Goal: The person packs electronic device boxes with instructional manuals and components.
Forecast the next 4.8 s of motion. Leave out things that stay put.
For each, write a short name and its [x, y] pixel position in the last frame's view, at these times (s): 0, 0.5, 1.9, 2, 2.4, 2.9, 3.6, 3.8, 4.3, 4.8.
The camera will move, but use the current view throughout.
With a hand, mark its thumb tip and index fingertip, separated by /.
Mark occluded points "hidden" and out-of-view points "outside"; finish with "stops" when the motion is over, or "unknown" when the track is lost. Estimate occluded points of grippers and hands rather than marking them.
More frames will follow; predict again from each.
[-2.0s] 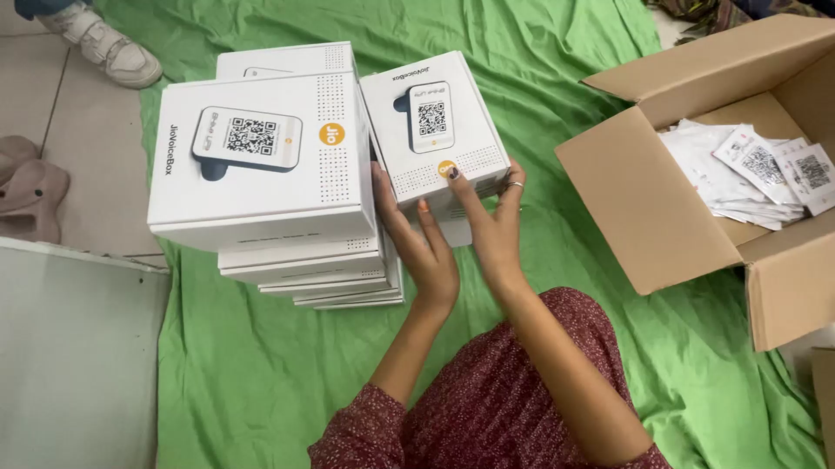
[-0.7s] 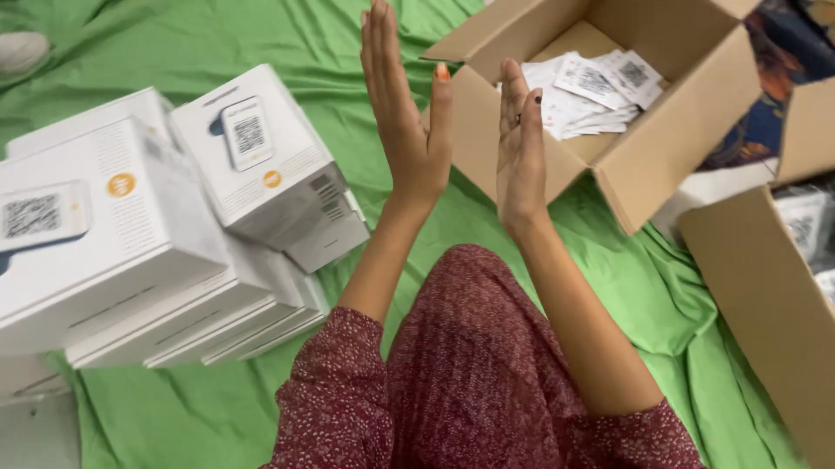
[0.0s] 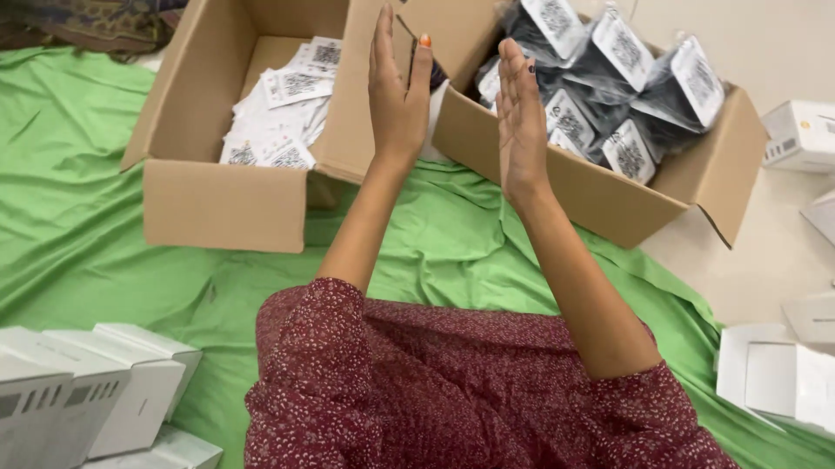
white JioVoiceBox box with hinged lid: [789, 380] [789, 380] [757, 386] [751, 386] [807, 308] [577, 173] [413, 182] [406, 177] [400, 189] [398, 187]
left hand: [423, 44]/[386, 6] [676, 130]/[654, 90] [671, 374]/[664, 356] [664, 370]/[660, 353] [755, 289]/[766, 272] [581, 207]/[585, 177] [428, 254]/[438, 188] [447, 233]/[435, 179] [425, 202]/[427, 175] [416, 204]/[413, 179]
right hand: [534, 74]/[512, 42] [780, 193]/[759, 161] [717, 395]/[784, 376] [718, 402]/[775, 379] [759, 311]/outside [585, 199]/[606, 187] [517, 192]/[483, 181] [470, 167]/[452, 176] [455, 203]/[449, 198] [448, 204]/[449, 197]

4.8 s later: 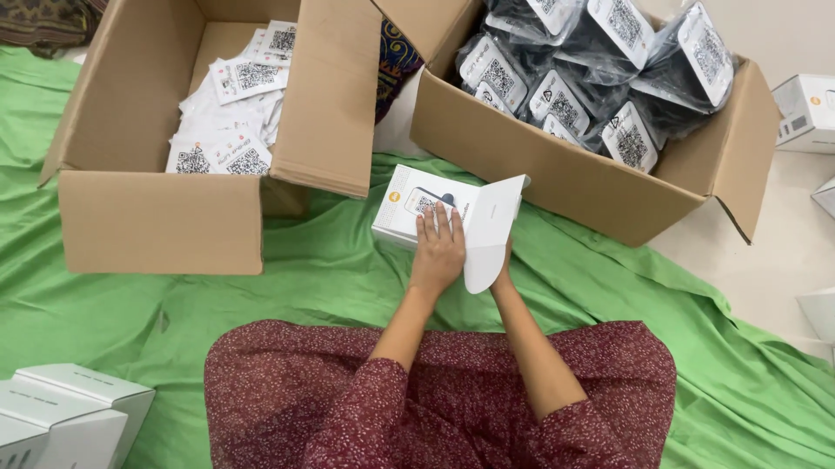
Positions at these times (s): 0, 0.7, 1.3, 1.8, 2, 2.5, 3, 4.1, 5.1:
white JioVoiceBox box with hinged lid: [428, 215] [442, 227] [435, 231] [451, 232] stops
left hand: [453, 238]/[450, 211] [398, 211]/[399, 216] [324, 249]/[325, 239] [313, 251]/[339, 249] [371, 277]/[325, 290] [449, 239]/[438, 210] [450, 236]/[436, 210] [446, 219]/[445, 188] [444, 233]/[437, 195]
right hand: [479, 229]/[480, 220] [484, 232]/[488, 229] [422, 251]/[444, 213] [439, 248]/[458, 216] [439, 247]/[459, 218] [448, 243]/[460, 222] [454, 238]/[461, 219] [454, 218]/[461, 188] [452, 231]/[461, 208]

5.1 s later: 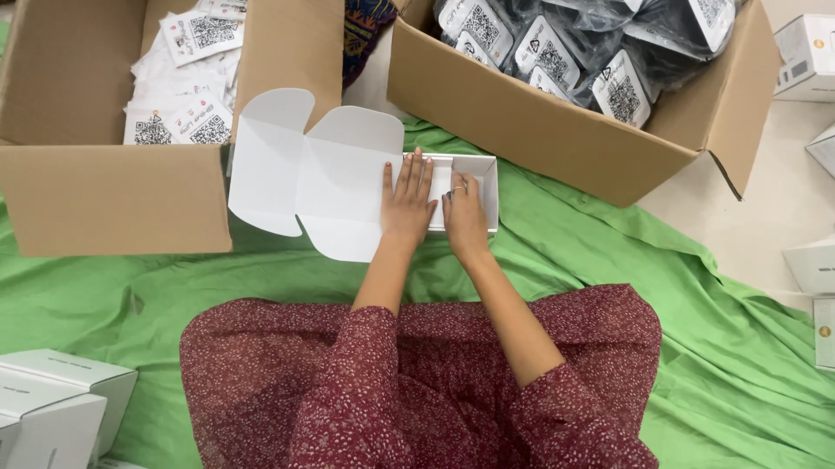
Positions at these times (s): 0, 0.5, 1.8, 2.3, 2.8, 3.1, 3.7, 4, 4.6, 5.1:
plastic-wrapped QR speaker device: [548, 83] [548, 83] [548, 83] [531, 116] [530, 121] [534, 118] [544, 111] [544, 108] [574, 101] [532, 188]
left hand: [437, 200]/[429, 159] [439, 195]/[429, 152] [535, 80]/[530, 56] [517, 122]/[510, 99] [529, 131]/[503, 104] [534, 113]/[510, 107] [538, 117]/[529, 98] [524, 101]/[523, 75] [516, 103]/[493, 62] [510, 184]/[498, 120]
right hand: [445, 197]/[454, 172] [446, 187]/[462, 154] [554, 108]/[560, 109] [525, 149]/[528, 147] [540, 128]/[542, 129] [546, 125]/[544, 126] [547, 116]/[555, 114] [559, 114]/[565, 105] [612, 75]/[603, 68] [539, 125]/[524, 128]

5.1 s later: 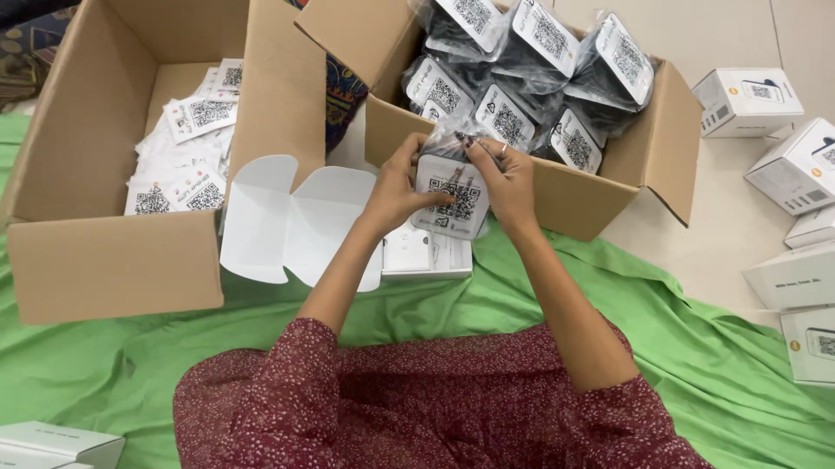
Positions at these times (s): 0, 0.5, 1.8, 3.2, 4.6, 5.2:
plastic-wrapped QR speaker device: [453, 193] [435, 199] [422, 205] [415, 222] [411, 229] [412, 233]
left hand: [453, 201]/[437, 146] [415, 220]/[424, 181] [422, 193]/[408, 175] [400, 252]/[392, 216] [427, 261]/[378, 201] [422, 262]/[368, 199]
right hand: [472, 148]/[461, 152] [448, 167]/[449, 150] [411, 217]/[449, 153] [414, 237]/[437, 198] stops

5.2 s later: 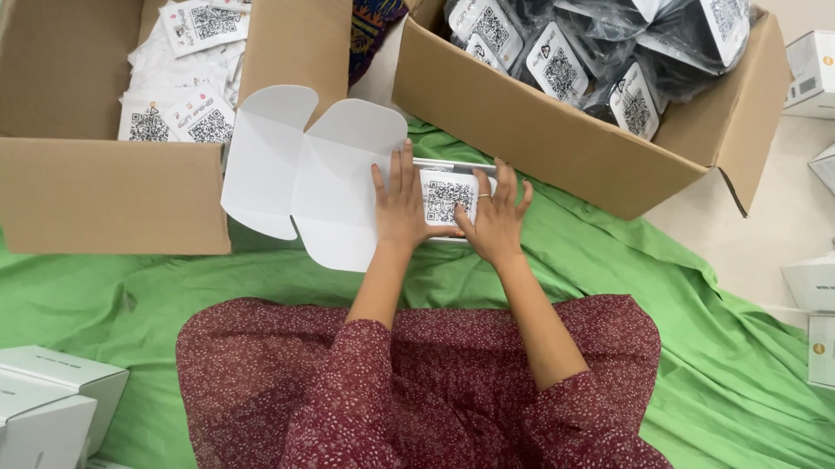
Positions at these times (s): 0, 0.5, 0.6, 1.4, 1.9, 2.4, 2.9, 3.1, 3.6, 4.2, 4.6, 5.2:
white QR code card packet: [205, 122] [205, 122] [205, 122] [205, 122] [205, 122] [205, 122] [205, 122] [193, 134] [206, 136] outside outside [169, 20]
left hand: [458, 236]/[407, 159] [450, 221]/[432, 164] [448, 227]/[429, 165] [385, 269]/[395, 213] [427, 228]/[433, 204] [193, 119]/[180, 92] [220, 121]/[198, 94] [210, 148]/[179, 131] [222, 144]/[211, 130] [178, 73]/[142, 36] [175, 86]/[109, 37] [288, 108]/[226, 51]
right hand: [457, 206]/[481, 171] [445, 214]/[463, 170] [447, 215]/[470, 169] [436, 250]/[457, 179] [439, 214]/[453, 177] [271, 102]/[261, 77] [235, 130]/[227, 102] [254, 166]/[264, 126] [253, 173]/[259, 133] [203, 75]/[167, 47] [201, 71]/[153, 45] [354, 51]/[338, 12]

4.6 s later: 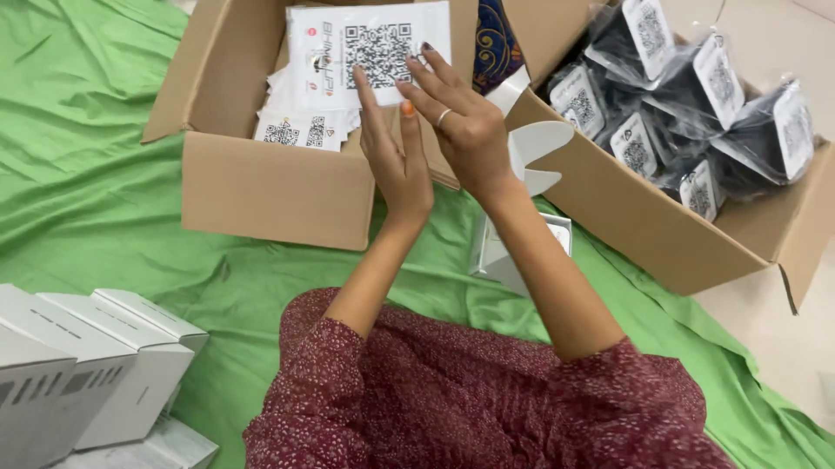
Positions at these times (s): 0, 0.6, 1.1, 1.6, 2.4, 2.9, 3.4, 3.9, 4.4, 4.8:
white JioVoiceBox box with hinged lid: [522, 248] [522, 248] [522, 248] [522, 248] [544, 237] [550, 243] [543, 238] [522, 249] [528, 258] [529, 260]
white QR code card packet: [370, 55] [560, 83] [555, 235] [558, 231] [567, 232] [564, 236] hidden hidden hidden hidden
left hand: [411, 116]/[370, 73] [500, 148]/[469, 98] [515, 253]/[524, 224] [515, 260]/[517, 232] [570, 264]/[618, 280] [532, 248]/[519, 195] [556, 200]/[537, 192] [474, 220]/[464, 223] [496, 226]/[506, 219] [512, 238]/[509, 222]
right hand: [424, 107]/[404, 84] [558, 113]/[565, 84] [569, 264]/[565, 253] [559, 260]/[561, 245] [554, 267]/[573, 236] [539, 266]/[551, 232] [575, 269]/[572, 263] [603, 282]/[595, 278] [575, 267]/[564, 256] [572, 267]/[565, 254]

